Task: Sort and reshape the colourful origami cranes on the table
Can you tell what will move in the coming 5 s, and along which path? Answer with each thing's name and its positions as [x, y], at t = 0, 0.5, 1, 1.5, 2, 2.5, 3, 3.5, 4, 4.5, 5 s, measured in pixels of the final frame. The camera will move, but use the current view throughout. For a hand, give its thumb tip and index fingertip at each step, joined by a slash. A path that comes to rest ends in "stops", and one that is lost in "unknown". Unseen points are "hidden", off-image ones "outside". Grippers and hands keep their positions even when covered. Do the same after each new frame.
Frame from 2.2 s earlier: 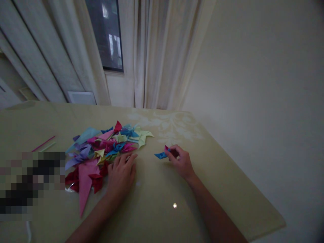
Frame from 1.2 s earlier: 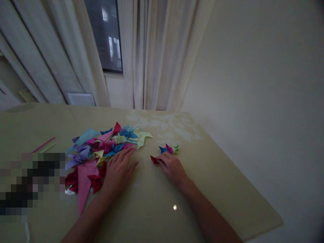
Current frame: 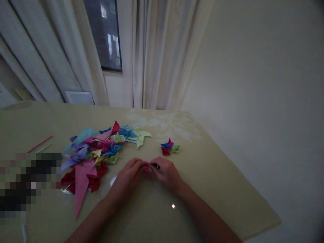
magenta origami crane: [147, 168] [151, 164] [152, 161] [151, 165] [149, 166] [148, 168] [148, 167] [150, 172] [150, 172] [148, 166] [148, 166]
left hand: [144, 167]/[148, 166] [146, 167]/[147, 165] [149, 168]/[147, 158] [150, 172]/[147, 166] [151, 173]/[146, 164] [150, 173]/[148, 162] [151, 172]/[148, 165] [152, 174]/[148, 172] [153, 176]/[152, 173] [147, 167]/[146, 168] [148, 168]/[148, 167]
right hand: [150, 166]/[149, 167] [153, 161]/[153, 157] [149, 169]/[150, 156] [151, 171]/[151, 155] [151, 169]/[149, 167] [151, 169]/[150, 168] [151, 168]/[150, 168] [151, 169]/[150, 170] [154, 166]/[154, 170] [154, 168]/[151, 166] [151, 168]/[151, 167]

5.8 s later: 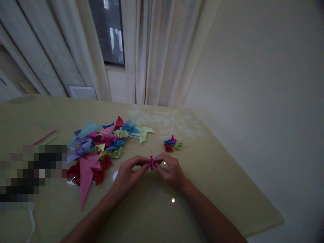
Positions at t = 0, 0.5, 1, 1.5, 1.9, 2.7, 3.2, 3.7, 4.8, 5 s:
magenta origami crane: [152, 162] [154, 164] [152, 163] [153, 161] [151, 160] [154, 158] [154, 157] [156, 157] stops
left hand: [150, 164]/[152, 162] [150, 166]/[153, 165] [149, 164]/[152, 162] [153, 163]/[153, 159] [153, 162]/[151, 155] [153, 162]/[152, 156] [151, 162]/[152, 155] [153, 163]/[152, 160] stops
right hand: [156, 164]/[153, 165] [155, 162]/[152, 162] [154, 162]/[152, 162] [155, 160]/[154, 160] [155, 162]/[150, 159] [153, 163]/[151, 159] [154, 158]/[158, 151] [152, 161]/[155, 161] [153, 160]/[156, 165] [152, 159]/[155, 165]

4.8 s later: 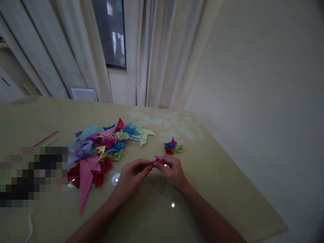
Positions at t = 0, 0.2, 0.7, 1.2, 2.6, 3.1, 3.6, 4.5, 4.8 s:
magenta origami crane: [158, 161] [159, 161] [154, 158] [154, 156] [153, 157] [155, 160] [151, 161] [151, 165] [152, 163]
left hand: [152, 166]/[154, 163] [153, 167]/[153, 164] [150, 161]/[148, 158] [146, 157]/[145, 155] [149, 160]/[151, 157] [153, 165]/[153, 160] [150, 164]/[150, 161] [148, 167]/[151, 165] [148, 166]/[151, 164]
right hand: [153, 162]/[157, 168] [153, 162]/[155, 168] [155, 159]/[153, 162] [154, 160]/[153, 158] [156, 158]/[150, 163] [156, 161]/[157, 161] [153, 167]/[150, 162] [154, 167]/[154, 166] [155, 164]/[153, 163]

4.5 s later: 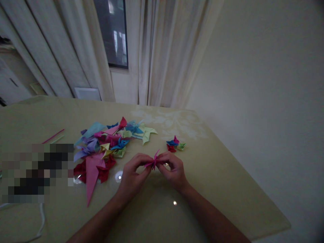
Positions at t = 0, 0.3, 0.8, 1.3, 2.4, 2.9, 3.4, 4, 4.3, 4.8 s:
magenta origami crane: [154, 162] [155, 161] [155, 161] [154, 160] [153, 158] [166, 154] [200, 141] [201, 144] stops
blue origami crane: [122, 144] [122, 144] [122, 144] [122, 144] [122, 144] [122, 144] [122, 144] [142, 157] [149, 162] [155, 167]
left hand: [152, 164]/[154, 162] [151, 163]/[154, 162] [152, 163]/[155, 160] [152, 161]/[155, 160] [151, 158]/[149, 154] [151, 156]/[149, 151] [127, 151]/[124, 142] [139, 152]/[138, 151] [147, 155]/[145, 148] [149, 159]/[150, 156]
right hand: [157, 164]/[157, 163] [158, 161]/[156, 160] [158, 162]/[159, 162] [159, 161]/[158, 160] [162, 158]/[155, 161] [168, 150]/[169, 149] [202, 137]/[200, 138] [202, 140]/[203, 139] [185, 140]/[182, 139] [158, 160]/[157, 160]

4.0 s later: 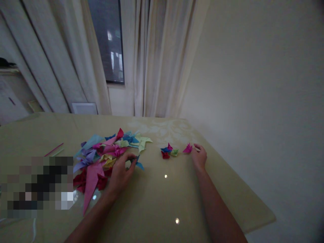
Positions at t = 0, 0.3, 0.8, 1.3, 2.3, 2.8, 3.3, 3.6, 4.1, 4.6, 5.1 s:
blue origami crane: [138, 163] [144, 166] [151, 168] [160, 158] [164, 149] stops
magenta origami crane: [116, 151] [116, 151] [116, 151] [129, 153] [149, 162] [153, 162] [152, 162] [153, 162] [155, 163] [156, 160] [173, 155]
pale yellow origami crane: [107, 159] [107, 159] [107, 159] [107, 159] [107, 159] [107, 159] [107, 159] [107, 159] [107, 159] [107, 159] [125, 161]
left hand: [135, 160]/[135, 159] [142, 161]/[141, 156] [144, 165]/[146, 163] [125, 160]/[126, 159] [142, 165]/[142, 164] [147, 167]/[147, 165] [148, 168]/[147, 166] [148, 168]/[147, 167] [148, 168]/[146, 170] [139, 160]/[141, 158] [122, 158]/[122, 159]
right hand: [193, 145]/[193, 145] [176, 146]/[174, 145] [152, 166]/[151, 165] [161, 159]/[161, 159] [152, 164]/[150, 159] [151, 166]/[149, 167] [152, 165]/[151, 166] [152, 164]/[152, 164] [154, 164]/[154, 165] [157, 160]/[155, 160] [175, 156]/[172, 157]

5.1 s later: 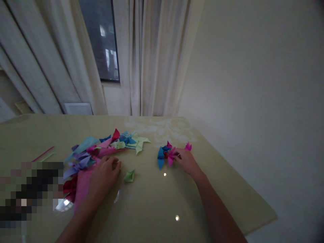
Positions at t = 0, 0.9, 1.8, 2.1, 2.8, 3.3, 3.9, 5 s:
pale yellow origami crane: [120, 161] [147, 169] [151, 163] [151, 165] [166, 166] stops
light green origami crane: [130, 176] hidden hidden hidden [132, 170] [144, 176] hidden [144, 169]
left hand: [119, 160]/[118, 161] [142, 166]/[142, 164] [146, 168]/[147, 163] [146, 168]/[148, 167] [137, 168]/[138, 162] [144, 167]/[147, 164] [145, 170]/[148, 164] [143, 177]/[149, 161]
right hand: [174, 156]/[172, 157] [144, 176]/[143, 166] [150, 166]/[149, 164] [151, 167]/[151, 161] [167, 160]/[170, 165] [140, 186]/[141, 177] [141, 187]/[141, 185] [142, 178]/[144, 164]

